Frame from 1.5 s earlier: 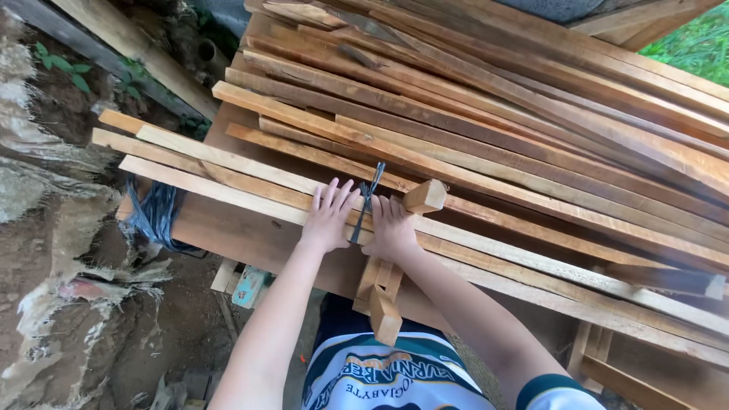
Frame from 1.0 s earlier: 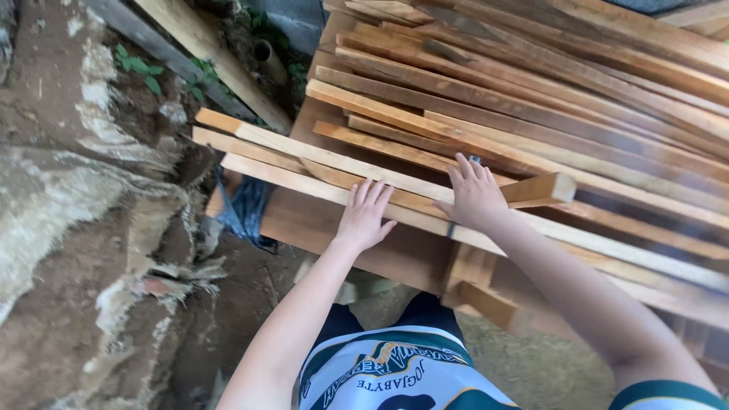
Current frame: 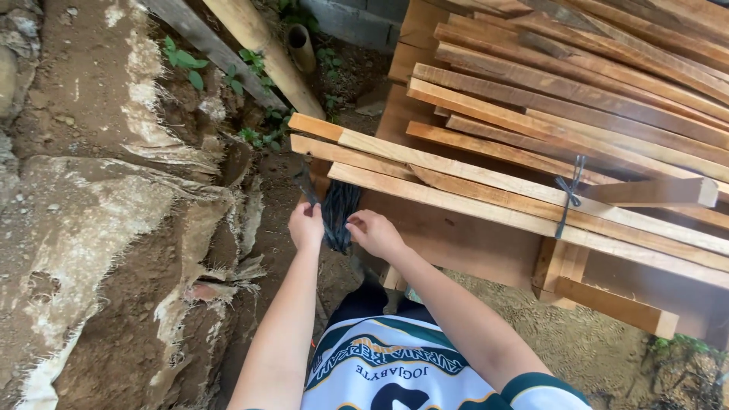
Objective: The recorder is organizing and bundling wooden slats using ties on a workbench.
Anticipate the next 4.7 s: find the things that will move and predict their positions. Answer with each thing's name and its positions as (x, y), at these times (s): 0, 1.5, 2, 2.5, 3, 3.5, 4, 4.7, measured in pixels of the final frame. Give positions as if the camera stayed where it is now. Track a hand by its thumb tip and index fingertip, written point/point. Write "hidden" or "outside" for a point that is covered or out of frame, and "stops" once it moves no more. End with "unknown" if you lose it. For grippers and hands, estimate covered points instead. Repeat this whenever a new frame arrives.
black plastic tie string: (310, 196) (591, 226) (673, 267) (706, 266) (683, 250) (700, 281) (685, 276) (689, 276)
left hand: (320, 206)/(312, 207) (541, 226)/(539, 226) (625, 269)/(619, 262) (645, 292)/(662, 237) (613, 280)/(650, 232) (618, 279)/(651, 229) (710, 260)/(648, 256) (717, 267)/(660, 258)
right hand: (350, 229)/(350, 224) (586, 238)/(581, 243) (660, 270)/(649, 286) (701, 277)/(695, 270) (680, 261)/(691, 244) (699, 292)/(693, 284) (685, 278)/(637, 294) (677, 274)/(643, 287)

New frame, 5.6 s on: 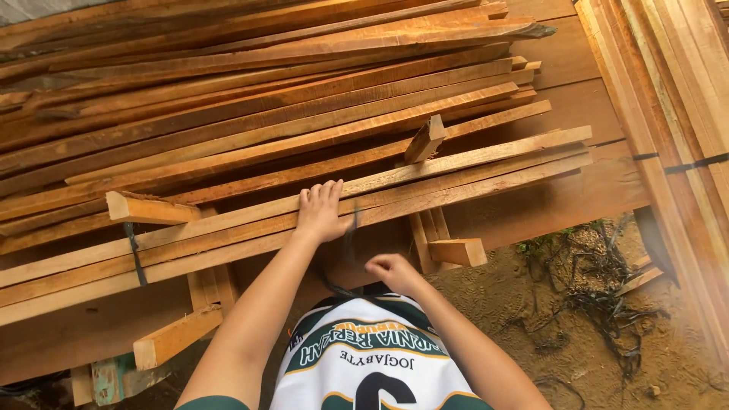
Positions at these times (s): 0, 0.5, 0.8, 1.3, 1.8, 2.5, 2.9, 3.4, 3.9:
black plastic tie string: (351, 245) (376, 273) (368, 259) (374, 256) (373, 144) (373, 175) (379, 168) (379, 178) (373, 171)
left hand: (354, 222)/(339, 181) (355, 179)/(343, 189) (369, 172)/(352, 187) (382, 172)/(385, 185) (373, 155)/(380, 171) (369, 155)/(380, 165) (367, 158)/(376, 169) (373, 162)/(375, 176) (375, 162)/(378, 171)
right hand: (369, 270)/(365, 267) (388, 229)/(382, 227) (405, 220)/(389, 210) (397, 216)/(382, 219) (383, 214)/(386, 232) (379, 181)/(385, 179) (384, 162)/(377, 163) (373, 135)/(367, 138) (377, 175)/(378, 178)

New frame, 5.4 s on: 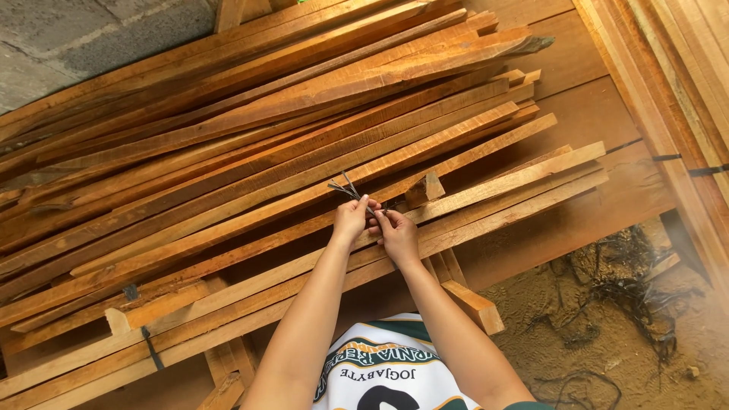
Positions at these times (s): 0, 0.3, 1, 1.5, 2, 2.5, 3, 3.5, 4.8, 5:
black plastic tie string: (375, 213) (380, 221) (379, 224) (378, 218) (374, 223) (373, 221) (368, 219) (374, 229) stops
left hand: (373, 197)/(379, 208) (374, 210)/(377, 216) (376, 221)/(377, 218) (375, 223)/(375, 220) (374, 215)/(370, 213) (372, 212)/(368, 214) (366, 205)/(368, 211) (365, 202)/(370, 208) (373, 205)/(370, 224) (382, 211)/(380, 227)
right hand: (378, 214)/(373, 215) (383, 209)/(380, 213) (381, 210)/(380, 215) (382, 228)/(378, 222) (381, 232)/(375, 224) (376, 225)/(375, 219) (372, 218)/(370, 217) (375, 235)/(376, 241) stops

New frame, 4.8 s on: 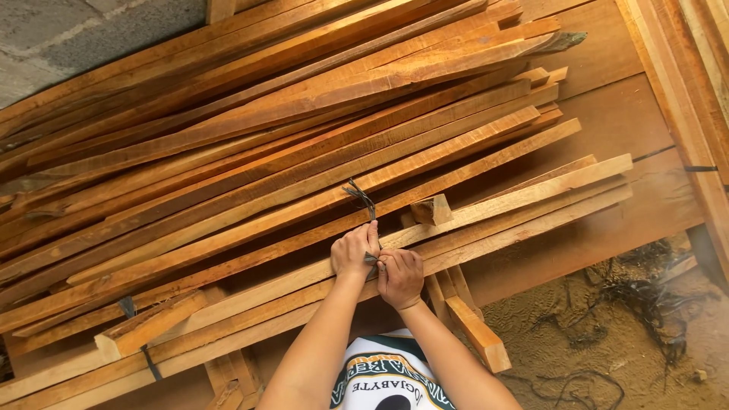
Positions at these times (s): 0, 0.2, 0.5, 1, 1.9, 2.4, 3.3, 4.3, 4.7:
left hand: (373, 223)/(369, 240) (382, 229)/(380, 243) (379, 214)/(383, 230) (365, 213)/(374, 222) (367, 208)/(378, 220) (366, 212)/(376, 223) (366, 210)/(377, 220) (378, 213)/(380, 225) (377, 241)/(380, 234)
right hand: (376, 260)/(379, 261) (375, 259)/(378, 258) (375, 261)/(378, 260) (377, 259)/(379, 265) (373, 254)/(384, 246) (379, 254)/(386, 259) (375, 244)/(375, 256) (372, 234)/(371, 238) (377, 232)/(379, 233)

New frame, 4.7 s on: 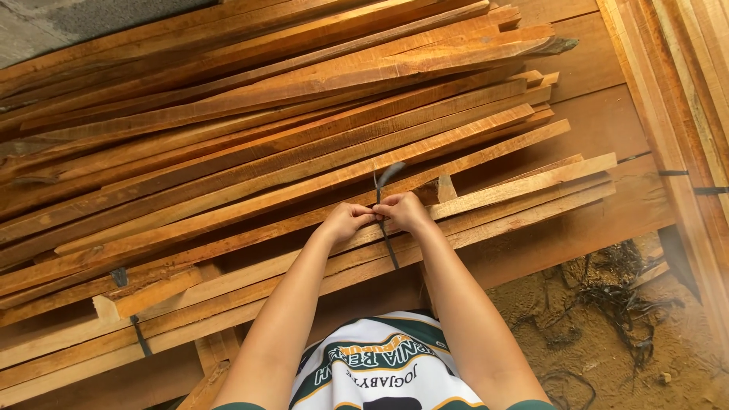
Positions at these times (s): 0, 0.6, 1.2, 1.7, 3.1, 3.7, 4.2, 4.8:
left hand: (377, 221)/(378, 215) (380, 219)/(377, 215) (376, 218)/(377, 221) (377, 219)/(377, 217) (377, 220)/(377, 219) (377, 221)/(378, 219) (377, 222)/(376, 220) (358, 229)/(359, 228)
right hand: (378, 211)/(379, 213) (376, 208)/(385, 212) (385, 214)/(376, 213) (385, 216)/(382, 216) (383, 222)/(382, 228) (368, 229)/(377, 234) (382, 222)/(381, 218) (392, 233)/(395, 227)

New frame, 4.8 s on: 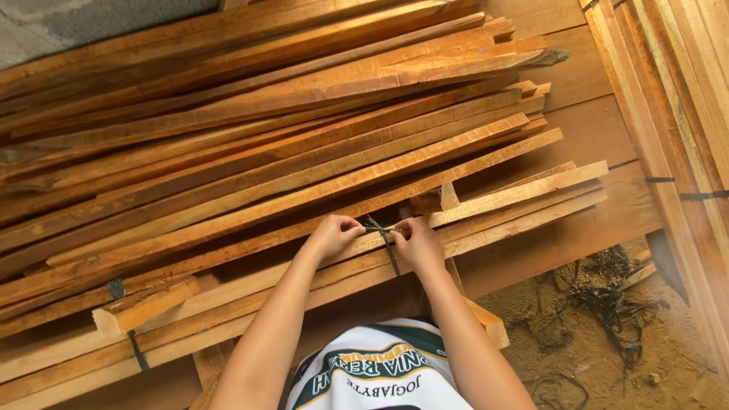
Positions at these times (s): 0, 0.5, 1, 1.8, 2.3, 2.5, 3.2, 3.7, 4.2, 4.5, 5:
bundle of long wooden slats: (264, 302) (264, 302) (264, 302) (273, 299) (270, 317) (275, 330) (285, 353) (291, 345) (289, 343) (272, 361) (262, 363)
black plastic tie string: (383, 231) (387, 227) (388, 223) (394, 224) (394, 232) (397, 253) (422, 288) (429, 280) (429, 286) (425, 292) (402, 286)
left hand: (361, 233)/(362, 232) (381, 221)/(380, 219) (389, 224)/(384, 221) (311, 265)/(294, 247) (307, 288)/(279, 257) (303, 303)/(274, 270) (300, 331)/(289, 294) (310, 322)/(300, 289) (314, 327)/(300, 291) (314, 327)/(300, 303) (250, 342)/(273, 339)
right hand: (395, 237)/(398, 231) (381, 207)/(383, 209) (377, 203)/(378, 205) (327, 262)/(339, 244) (326, 288)/(341, 244) (333, 293)/(339, 249) (358, 321)/(350, 282) (367, 311)/(356, 274) (363, 316)/(354, 276) (334, 295)/(354, 278) (292, 315)/(323, 280)

